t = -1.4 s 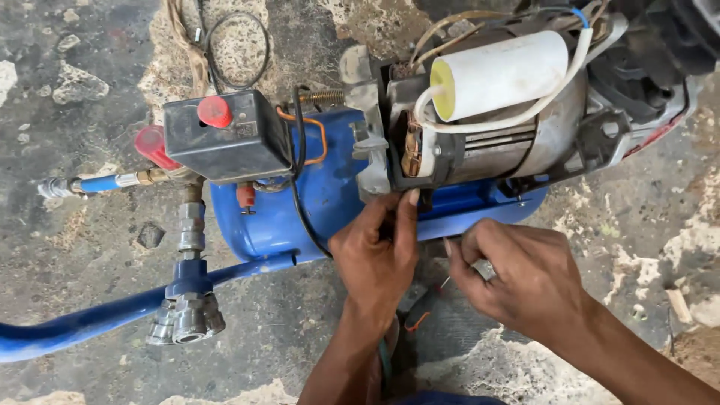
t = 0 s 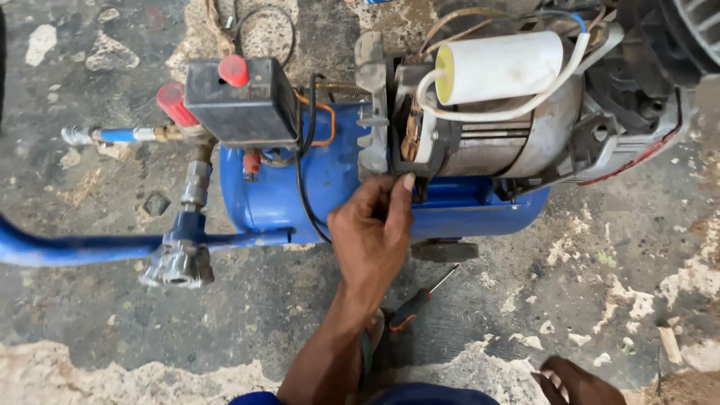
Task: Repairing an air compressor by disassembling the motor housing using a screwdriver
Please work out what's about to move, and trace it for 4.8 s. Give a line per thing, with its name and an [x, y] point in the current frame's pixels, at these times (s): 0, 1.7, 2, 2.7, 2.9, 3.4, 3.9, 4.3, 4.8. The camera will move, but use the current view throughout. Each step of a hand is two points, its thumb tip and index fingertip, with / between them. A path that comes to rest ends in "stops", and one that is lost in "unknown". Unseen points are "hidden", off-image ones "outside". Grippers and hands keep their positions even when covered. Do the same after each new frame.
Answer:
small silver screw: hidden hidden hidden hidden hidden [460, 219] [432, 179] stops
left hand: [408, 183]/[409, 195] [403, 212]/[405, 199] [363, 214]/[366, 214] unknown

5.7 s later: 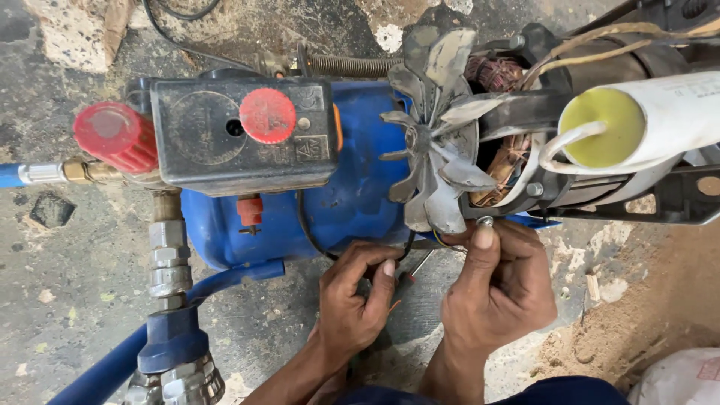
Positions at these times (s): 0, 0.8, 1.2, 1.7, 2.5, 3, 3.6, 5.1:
small silver screw: [485, 222] [472, 225] [471, 221] [509, 253] [454, 236] stops
thin yellow-green ground wire: [439, 239] [439, 239] [439, 239] [439, 239] [445, 215] [453, 241] [440, 233] [442, 237]
left hand: [392, 268]/[399, 255] [393, 267]/[399, 256] [391, 266]/[396, 256] [414, 278]/[417, 260] [435, 231]/[440, 222] [455, 247]/[465, 222] [448, 252]/[447, 223] [446, 245]/[451, 220]
right hand: [485, 228]/[483, 238] [472, 231]/[489, 232] [473, 235]/[484, 231] [512, 270]/[524, 258] [454, 241]/[461, 238] [451, 240]/[459, 240] [450, 245]/[461, 239] [453, 239]/[460, 243]

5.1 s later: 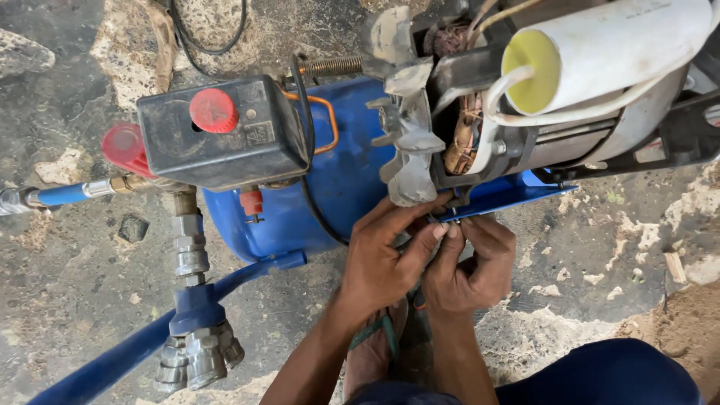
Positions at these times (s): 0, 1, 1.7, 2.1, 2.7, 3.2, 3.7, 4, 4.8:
screwdriver with grey, red and orange handle: [420, 300] hidden [475, 285] [505, 340] [491, 329] [494, 331] [489, 320] [485, 329] [481, 327]
small silver screw: [454, 218] [459, 218] [460, 228] stops
thin yellow-green ground wire: [434, 218] [440, 219] [440, 232] [439, 228] [440, 230] [443, 226] stops
left hand: [441, 227]/[443, 201] [445, 229]/[445, 200] [453, 242]/[448, 208] [449, 241]/[447, 207] [440, 240]/[446, 210] [434, 271]/[434, 251] [577, 193]/[531, 49] [551, 185]/[524, 48] [691, 79]/outside
right hand: [454, 221]/[464, 225] [464, 227]/[470, 229] [467, 297]/[466, 286] [498, 365]/[514, 327] [481, 354]/[496, 317] [486, 361]/[503, 319] [488, 355]/[517, 316] [485, 365]/[501, 325] [477, 358]/[498, 322]

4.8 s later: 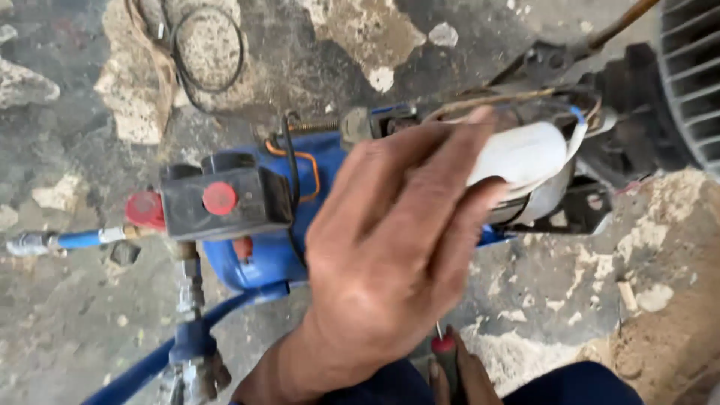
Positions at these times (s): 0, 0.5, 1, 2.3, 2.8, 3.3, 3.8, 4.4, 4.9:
left hand: [506, 187]/[489, 125] [419, 283]/[358, 231] [416, 246]/[351, 159] [419, 241]/[356, 178] [418, 246]/[355, 175] [407, 337]/[418, 317] [430, 311]/[434, 312] [436, 312]/[421, 306] [434, 311]/[441, 313]
right hand: [436, 369]/[454, 336] [440, 364]/[449, 329] [433, 366]/[444, 334] [431, 395]/[436, 364] [462, 369]/[441, 353] [471, 364]/[440, 360] [424, 394]/[472, 377] [421, 388]/[456, 378] [427, 404]/[456, 394]

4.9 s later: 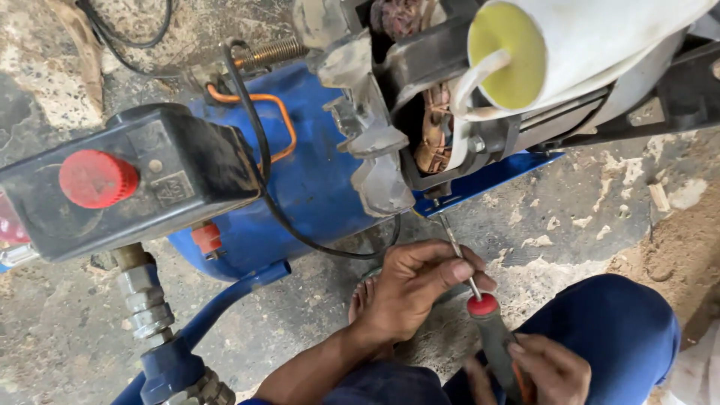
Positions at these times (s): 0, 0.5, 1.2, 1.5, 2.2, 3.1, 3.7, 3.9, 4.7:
small silver screw: [439, 208] [440, 206] [437, 208] [432, 201] [434, 199] [444, 208] [438, 203] [443, 207] [445, 222]
left hand: [465, 271]/[473, 271] [471, 269]/[451, 263] [459, 256]/[478, 252] [456, 248]/[475, 251] [452, 243]/[471, 239] [457, 247]/[473, 246] [453, 244]/[472, 242] [454, 254]/[475, 248] [455, 254]/[472, 252]
right hand: [467, 365]/[498, 350] [471, 357]/[520, 333] [511, 346]/[487, 328] [467, 347]/[515, 327] [503, 341]/[505, 332] [473, 341]/[518, 320] [464, 344]/[502, 321] [519, 329]/[466, 325] [468, 354]/[492, 316]

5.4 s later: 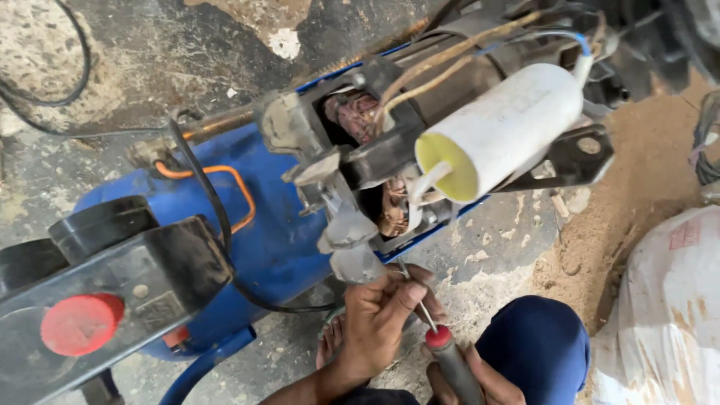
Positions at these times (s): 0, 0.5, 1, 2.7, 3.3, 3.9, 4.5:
screwdriver with grey, red and orange handle: [439, 337] [436, 341] [443, 337] [456, 336] [440, 341] [507, 309] [519, 291]
left hand: [422, 294]/[432, 282] [418, 300]/[435, 284] [420, 296]/[438, 280] [420, 289]/[431, 281] [425, 295]/[432, 280] [488, 262]/[502, 232] [503, 246]/[509, 217]
right hand: [479, 354]/[429, 355] [471, 351]/[420, 358] [479, 352]/[434, 354] [483, 339]/[475, 337] unknown

